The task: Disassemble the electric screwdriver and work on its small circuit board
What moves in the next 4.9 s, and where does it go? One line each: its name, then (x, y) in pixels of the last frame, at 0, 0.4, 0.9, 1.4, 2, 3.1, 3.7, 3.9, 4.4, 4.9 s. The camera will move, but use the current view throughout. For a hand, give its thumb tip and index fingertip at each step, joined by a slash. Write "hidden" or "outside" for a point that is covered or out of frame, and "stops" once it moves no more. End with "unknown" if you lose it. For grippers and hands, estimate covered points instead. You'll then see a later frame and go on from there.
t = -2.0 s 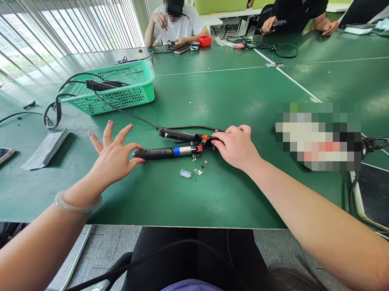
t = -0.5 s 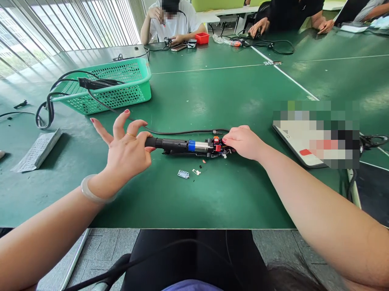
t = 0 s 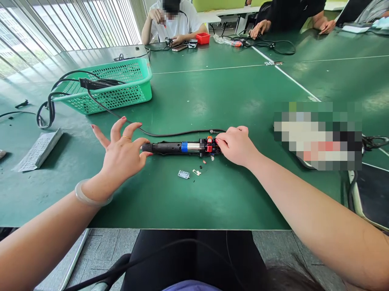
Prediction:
black electric screwdriver with blue band: (188, 148) (187, 147) (187, 147) (188, 145) (190, 142) stops
small blue circuit board: (184, 175) (184, 175) (184, 175) (184, 175) (185, 174) (198, 156) stops
left hand: (152, 150)/(153, 148) (153, 154)/(155, 140) (167, 161)/(175, 151) (184, 177)/(185, 162) (185, 174)/(186, 169) (196, 156)/(198, 149) (200, 159)/(203, 153) (199, 157)/(202, 151) (199, 155)/(202, 152) (197, 154)/(201, 148)
right hand: (218, 138)/(217, 147) (218, 139)/(213, 139) (216, 141)/(221, 150) (220, 137)/(221, 146) (220, 136)/(219, 141) (207, 149)/(206, 153) (204, 152)/(205, 156) (205, 152)/(205, 155) (208, 151)/(206, 156) (208, 149)/(207, 157)

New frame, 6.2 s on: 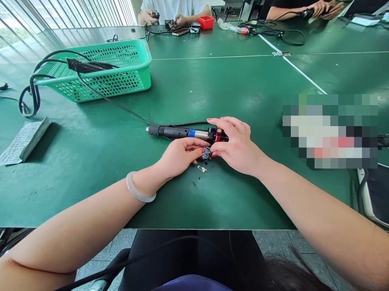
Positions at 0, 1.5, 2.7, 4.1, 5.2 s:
left hand: (207, 150)/(210, 147) (207, 153)/(213, 139) (205, 153)/(217, 146) (209, 156)/(211, 150) (209, 155)/(209, 147)
right hand: (212, 149)/(214, 155) (216, 145)/(215, 152) (215, 144)/(213, 152) (214, 146)/(214, 151) (229, 140)/(228, 127)

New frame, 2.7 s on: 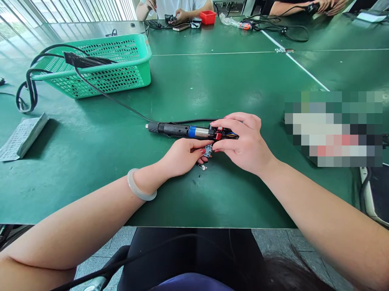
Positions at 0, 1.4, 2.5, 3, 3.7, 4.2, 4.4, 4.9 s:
right hand: (215, 142)/(213, 149) (214, 144)/(214, 149) (230, 137)/(229, 124) (227, 137)/(227, 126) (226, 133)/(224, 123) (210, 147)/(210, 152) (210, 145)/(211, 151) (208, 145)/(212, 151)

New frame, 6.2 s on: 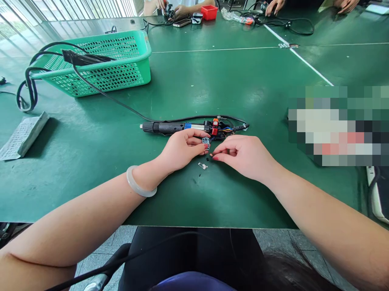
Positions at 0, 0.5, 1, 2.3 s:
small blue circuit board: (206, 142) (206, 145) (209, 147) (209, 150)
left hand: (208, 147)/(208, 139) (206, 150)/(209, 141) (209, 152)/(213, 143) (210, 153)/(214, 148)
right hand: (213, 156)/(213, 157) (209, 162)/(209, 167) (218, 142)/(213, 147) (212, 145)/(207, 145)

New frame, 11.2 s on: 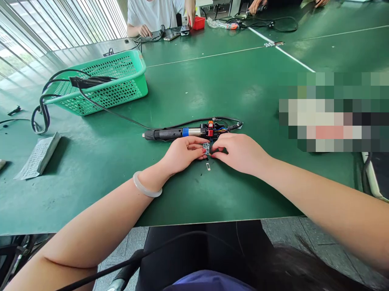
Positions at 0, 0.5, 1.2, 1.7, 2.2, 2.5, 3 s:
right hand: (214, 153)/(212, 155) (212, 153)/(213, 153) (214, 147)/(209, 152) (209, 147)/(206, 151) (211, 149)/(210, 146) (211, 148)/(208, 146) (206, 157)/(214, 151)

